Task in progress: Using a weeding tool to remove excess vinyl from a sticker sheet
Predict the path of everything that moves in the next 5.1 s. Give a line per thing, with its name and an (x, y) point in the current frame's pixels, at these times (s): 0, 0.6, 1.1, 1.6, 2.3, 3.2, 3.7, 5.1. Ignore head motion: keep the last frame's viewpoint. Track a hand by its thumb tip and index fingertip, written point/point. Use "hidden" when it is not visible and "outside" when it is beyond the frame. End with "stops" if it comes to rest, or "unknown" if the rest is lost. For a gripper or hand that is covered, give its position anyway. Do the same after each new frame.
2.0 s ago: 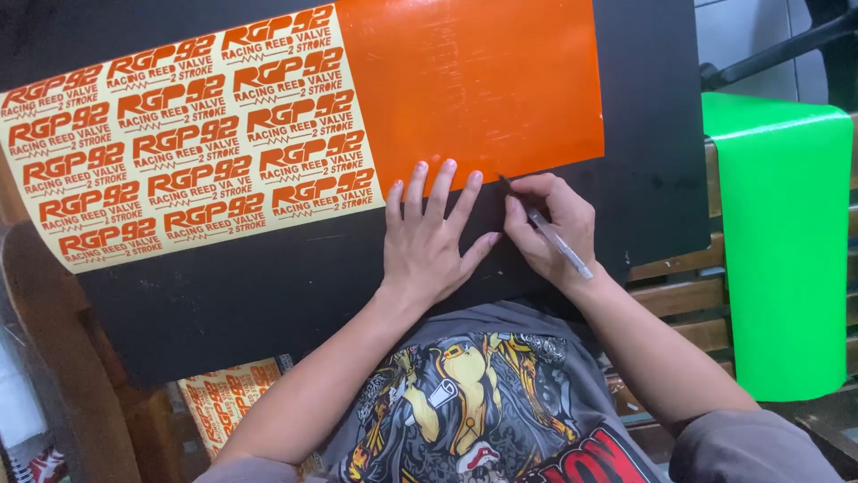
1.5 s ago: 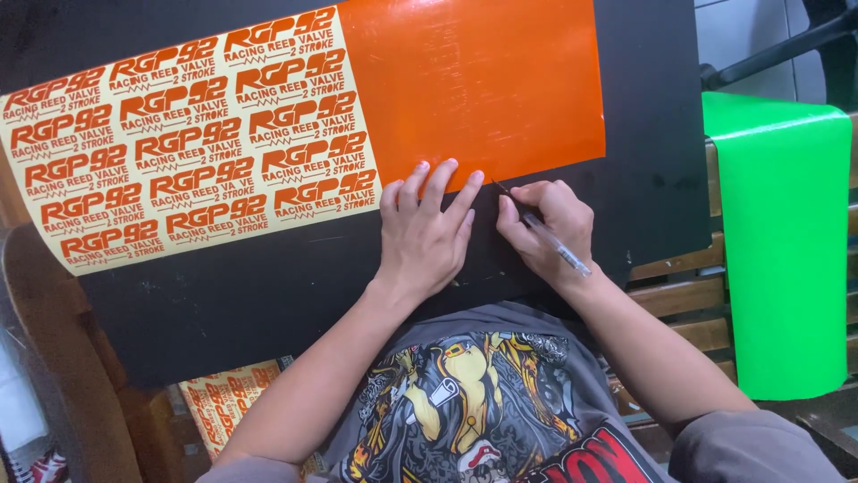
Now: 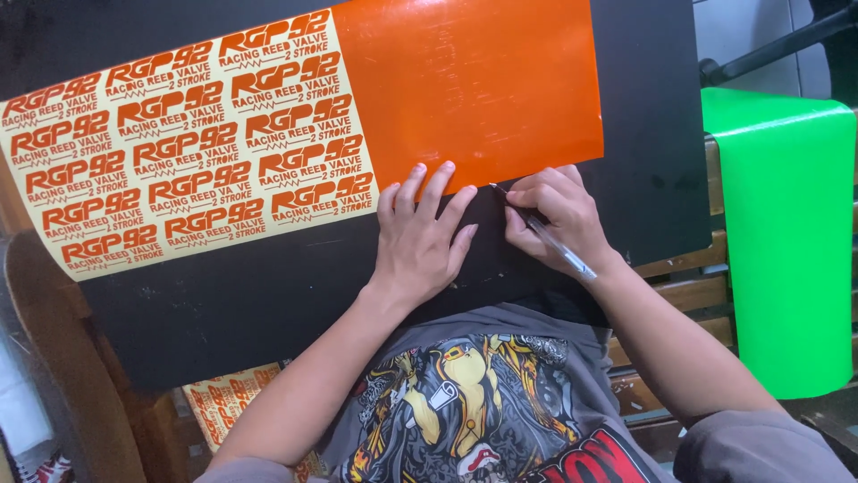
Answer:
pen-shaped weeding tool: (544, 232) (547, 231) (547, 228) (559, 223) (544, 218) (543, 217) stops
strip of excess orange vinyl: hidden hidden hidden (481, 179) (478, 170) (470, 166) (460, 167) (450, 171)
left hand: (469, 227)/(473, 193) (473, 217)/(477, 174) (478, 202)/(481, 161) (485, 193)/(471, 181) (467, 179)/(461, 191) (462, 178)/(456, 192) (456, 176)/(449, 188) (446, 175)/(438, 183)
right hand: (503, 211)/(506, 206) (504, 208)/(506, 202) (504, 209)/(504, 199) (515, 200)/(513, 187) (496, 198)/(501, 191) (498, 200)/(496, 191) (496, 202)/(495, 194) (490, 202)/(487, 192)

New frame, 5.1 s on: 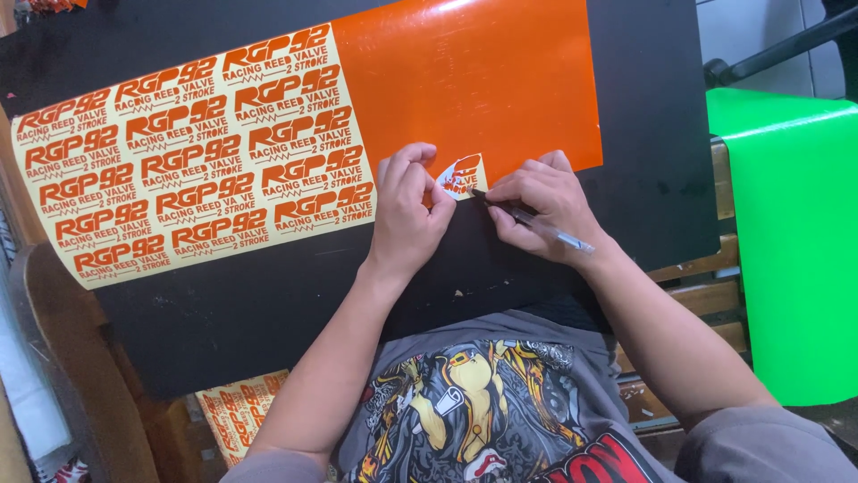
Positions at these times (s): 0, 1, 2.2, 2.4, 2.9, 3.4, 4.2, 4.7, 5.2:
pen-shaped weeding tool: (535, 221) (535, 220) (524, 223) (526, 224) (523, 226) (519, 226) (521, 216) (503, 222) (520, 230)
strip of excess orange vinyl: (448, 178) (445, 178) (443, 182) (444, 183) (436, 188) (432, 189) (426, 187) stops
left hand: (444, 183)/(436, 191) (443, 184)/(435, 188) (437, 182)/(432, 190) (434, 183)/(428, 189) (428, 191)/(421, 200) (419, 189)/(413, 199) (416, 189)/(410, 199) stops
right hand: (488, 210)/(485, 200) (488, 209)/(484, 200) (480, 207)/(477, 196) (479, 206)/(479, 196) (477, 213)/(476, 203) (474, 214)/(474, 204) (484, 191)/(483, 187) (464, 212)/(460, 199) (476, 219)/(475, 208)

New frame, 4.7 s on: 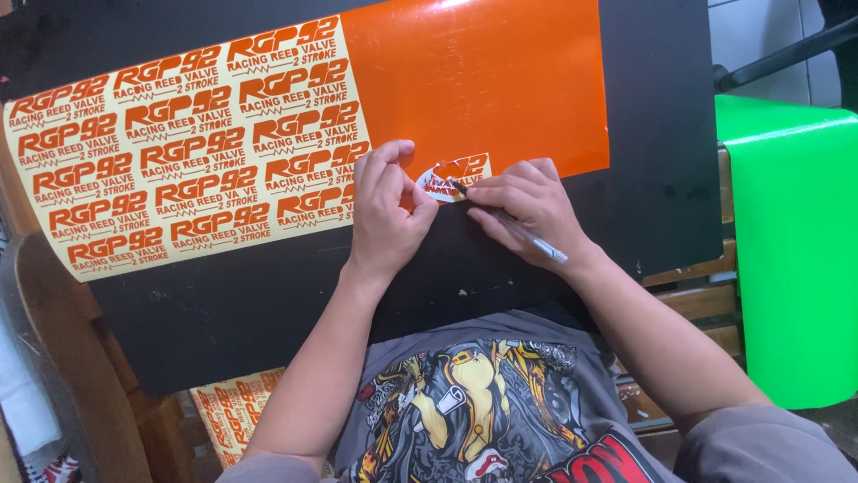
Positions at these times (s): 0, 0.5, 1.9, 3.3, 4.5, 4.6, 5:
pen-shaped weeding tool: (511, 223) (527, 230) (521, 226) (526, 224) (506, 237) stops
left hand: (421, 186)/(416, 196) (418, 188)/(415, 196) (418, 188)/(415, 195) (409, 186)/(404, 192) (398, 187)/(394, 194) stops
right hand: (471, 211)/(468, 198) (483, 219)/(482, 207) (478, 216)/(476, 206) (486, 207)/(480, 196) (461, 223)/(461, 211) stops

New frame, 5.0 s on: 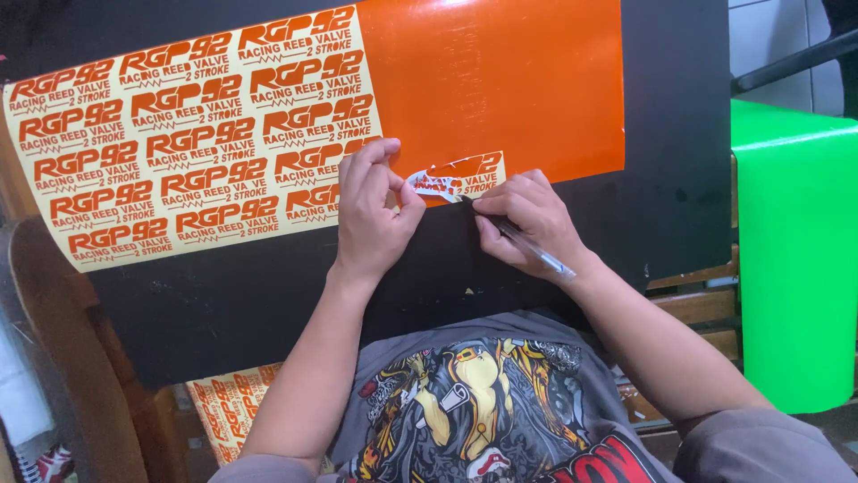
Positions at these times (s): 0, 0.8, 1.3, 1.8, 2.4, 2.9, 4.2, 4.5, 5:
pen-shaped weeding tool: (517, 237) (516, 236) (513, 236) (512, 234) (523, 228) (521, 225) (512, 222) (500, 227) (549, 230)
right hand: (474, 224)/(474, 212) (471, 222)/(473, 211) (471, 224)/(472, 212) (475, 218)/(471, 203) (483, 205)/(492, 196) (481, 201)/(488, 194) (478, 207)/(478, 192) (464, 218)/(460, 200) (493, 217)/(486, 204)

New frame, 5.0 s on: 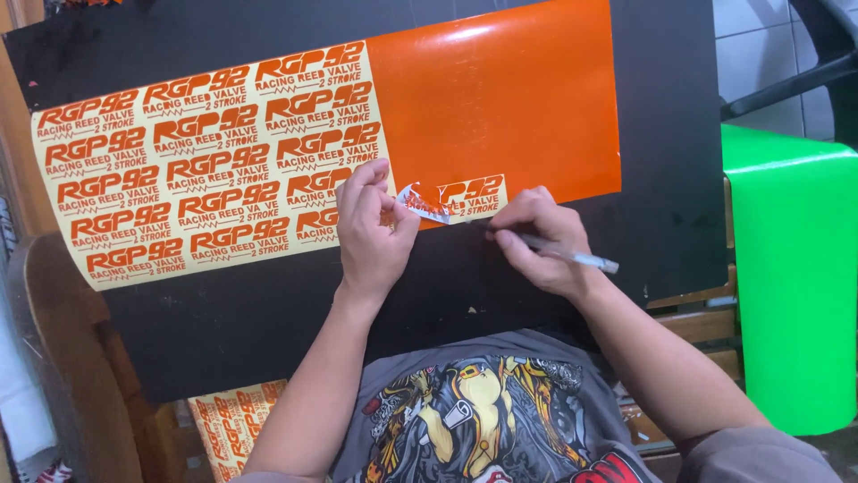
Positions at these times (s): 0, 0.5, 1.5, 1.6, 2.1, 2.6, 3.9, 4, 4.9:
pen-shaped weeding tool: (550, 248) (517, 235) (517, 225) (514, 224) (505, 236) (496, 238) stops
left hand: (403, 200)/(397, 211) (384, 199)/(385, 207) (398, 199)/(401, 208) (403, 199)/(404, 211) (400, 198)/(402, 207) (401, 198)/(403, 206) (399, 197)/(399, 203) stops
right hand: (496, 236)/(488, 223) (482, 214)/(477, 203) (494, 210)/(470, 184) (490, 207)/(470, 185) (468, 215)/(475, 205) (458, 218)/(466, 211) (453, 234)/(459, 222) stops

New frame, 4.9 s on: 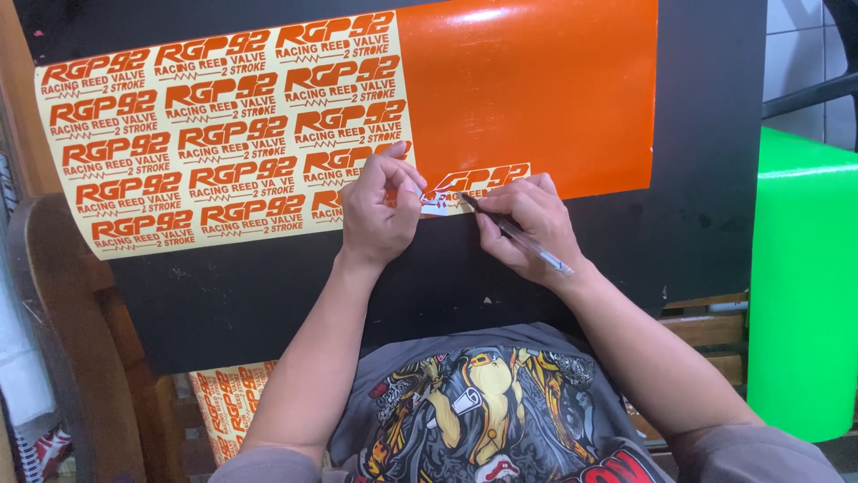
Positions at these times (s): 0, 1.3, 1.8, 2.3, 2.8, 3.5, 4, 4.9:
pen-shaped weeding tool: (517, 235) (513, 240) (511, 240) (507, 239) (510, 239) (513, 250) (506, 242) (499, 247)
left hand: (416, 177)/(411, 188) (418, 177)/(413, 186) (419, 180)/(410, 189) (419, 182)/(412, 188) (409, 181)/(402, 190) (399, 188)/(393, 198) (401, 188)/(391, 198) (391, 185)/(381, 200)
right hand: (475, 221)/(481, 207) (471, 230)/(472, 218) (468, 232)/(472, 219) (466, 230)/(471, 219) (470, 231)/(470, 218) (471, 229)/(453, 204) (464, 224)/(465, 205) (457, 233)/(460, 220)

